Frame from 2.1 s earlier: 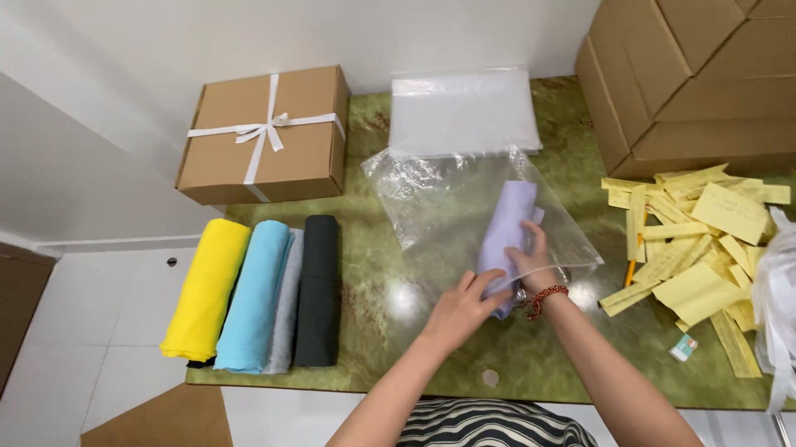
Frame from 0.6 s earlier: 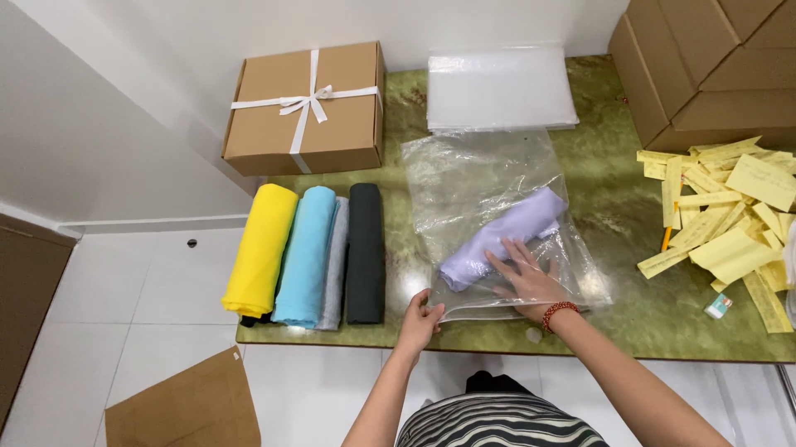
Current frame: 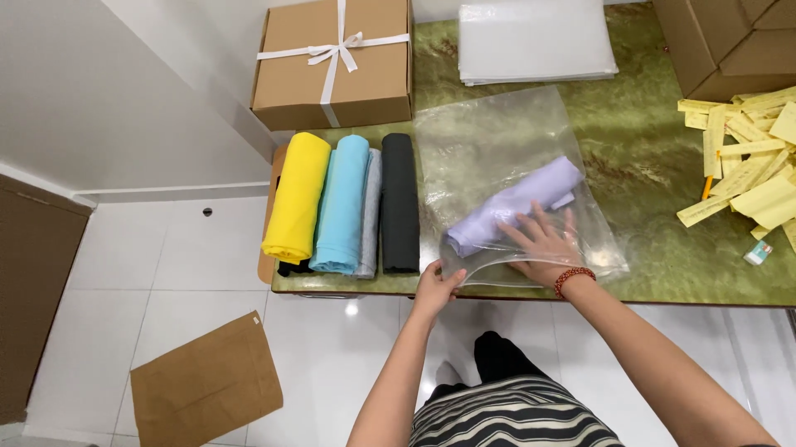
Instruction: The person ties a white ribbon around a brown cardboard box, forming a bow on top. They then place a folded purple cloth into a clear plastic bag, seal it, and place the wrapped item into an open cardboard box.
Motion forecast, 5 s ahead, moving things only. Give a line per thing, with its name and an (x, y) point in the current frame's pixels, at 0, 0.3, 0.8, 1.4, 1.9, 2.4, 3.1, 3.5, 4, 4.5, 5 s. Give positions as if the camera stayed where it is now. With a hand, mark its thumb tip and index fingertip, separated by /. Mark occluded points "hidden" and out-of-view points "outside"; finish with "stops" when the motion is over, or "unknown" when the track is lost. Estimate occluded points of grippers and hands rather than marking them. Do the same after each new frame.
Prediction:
rolled purple cloth: (514, 206) (509, 201) (490, 160) (481, 142) (530, 157) (536, 154) (515, 106) (512, 97) (512, 105) stops
clear plastic zip bag: (512, 192) (508, 185) (501, 175) (502, 174) (543, 195) (547, 182) (541, 159) (547, 158) (535, 178) (537, 187) (541, 183)
left hand: (467, 268)/(443, 261) (472, 264)/(444, 257) (468, 270)/(452, 242) (448, 212)/(453, 222) (464, 213)/(467, 227) (473, 206)/(471, 215) (483, 194)/(467, 198) (475, 200)/(470, 204) (472, 238)/(464, 237) (470, 263)/(456, 247) (463, 207)/(450, 195)
right hand: (505, 259)/(498, 223) (496, 244)/(489, 216) (475, 193)/(467, 171) (512, 170)/(514, 137) (569, 205)/(588, 172) (507, 179)/(507, 155) (485, 128)/(484, 107) (485, 119)/(482, 98) (549, 191)/(561, 171) (592, 275)/(592, 267) (603, 177)/(602, 170)

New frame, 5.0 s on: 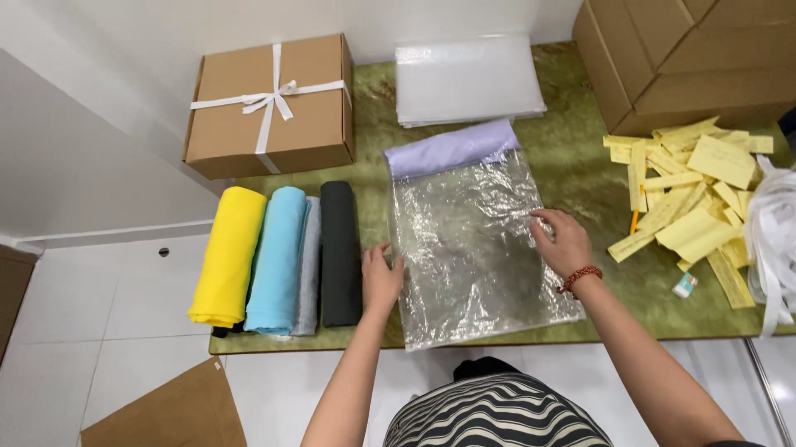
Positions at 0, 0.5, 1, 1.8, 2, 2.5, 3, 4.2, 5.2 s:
clear plastic zip bag: (473, 233) (477, 213) (473, 201) (469, 201) (469, 201) (469, 201) (469, 201) (458, 221) (462, 219)
left hand: (400, 259)/(388, 245) (432, 207)/(411, 182) (435, 177)/(418, 149) (433, 190)/(419, 167) (431, 184)/(425, 161) (428, 182)/(418, 161) (460, 224)/(453, 202) (517, 288)/(514, 267) (553, 301)/(543, 296)
right hand: (531, 225)/(531, 217) (481, 170)/(484, 144) (450, 163)/(446, 142) (453, 178)/(449, 161) (452, 169)/(447, 156) (468, 162)/(470, 151) (453, 215)/(451, 186) (557, 277)/(550, 266) (570, 299)/(563, 294)

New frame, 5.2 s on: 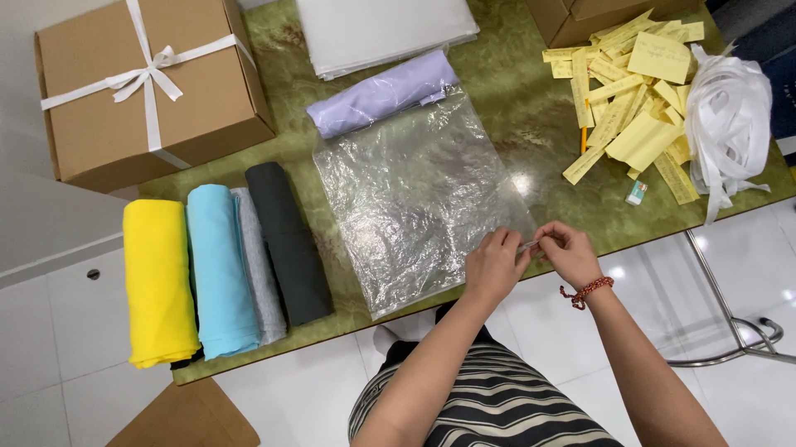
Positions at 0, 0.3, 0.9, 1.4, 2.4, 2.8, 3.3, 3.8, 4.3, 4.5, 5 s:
rolled purple cloth: (382, 93) (382, 93) (382, 93) (382, 93) (381, 92) (391, 102) (400, 129) (430, 153) stops
clear plastic zip bag: (417, 183) (421, 180) (414, 183) (416, 185) (382, 74) (402, 117) (413, 168) (434, 199) (440, 193) stops
left hand: (527, 252)/(515, 248) (465, 277)/(460, 273) (366, 307)/(366, 301) (332, 224)/(323, 222) (260, 69)/(271, 81) (302, 159)/(310, 171) (349, 235)/(347, 245) (361, 267)/(355, 274) (364, 232)/(355, 224) (406, 172)/(397, 160) outside
right hand: (541, 242)/(533, 239) (549, 241)/(541, 241) (533, 225)/(523, 228) (484, 162)/(488, 158) outside/(477, 10) (504, 98)/(503, 107) (497, 179)/(509, 184) (520, 222)/(532, 228) (547, 225)/(551, 223) (585, 170)/(590, 166) outside

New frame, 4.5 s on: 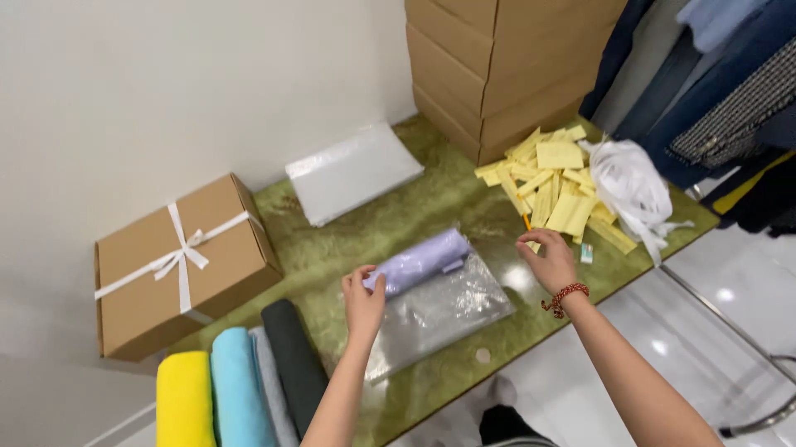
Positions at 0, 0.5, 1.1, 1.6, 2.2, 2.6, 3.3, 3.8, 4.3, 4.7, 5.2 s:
plain brown cardboard box with hinged lid: hidden outside outside outside outside outside (352, 148) (374, 191) (385, 192) (370, 187) (366, 193)
left hand: (381, 278)/(373, 270) (493, 38)/(481, 13) outside outside outside outside (283, 244)/(264, 213) (324, 274)/(311, 238) (307, 238)/(316, 224) (241, 118)/(243, 93) (267, 120)/(216, 97)
right hand: (516, 243)/(520, 240) (613, 6)/outside outside outside outside (480, 15)/(460, 14) (470, 100)/(446, 122) (463, 164)/(459, 180) (465, 172)/(465, 192) (458, 193)/(455, 184) (461, 200)/(462, 194)

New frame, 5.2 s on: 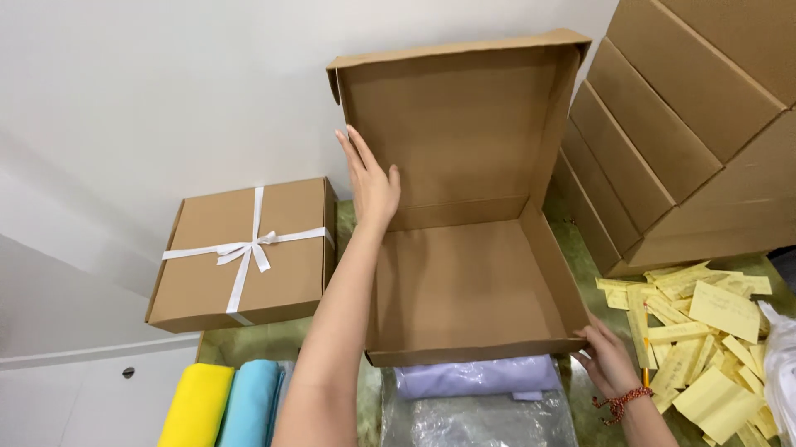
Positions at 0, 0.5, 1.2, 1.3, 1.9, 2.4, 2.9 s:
rolled purple cloth: (475, 377) (475, 377) (482, 370) (487, 384) (499, 396) (483, 257) (461, 241)
clear plastic zip bag: (479, 413) (479, 413) (484, 426) (490, 444) outside (484, 320) (465, 273)
left hand: (392, 166)/(348, 129) (365, 277)/(339, 255) (400, 425)/(392, 404) (406, 435)/(393, 407) outside/(392, 414) (387, 324)/(381, 286) (397, 276)/(393, 256)
right hand: (578, 329)/(579, 316) (572, 328)/(583, 328) (560, 438)/(572, 435) outside outside/(592, 440) (577, 314)/(571, 287) (529, 265)/(521, 250)

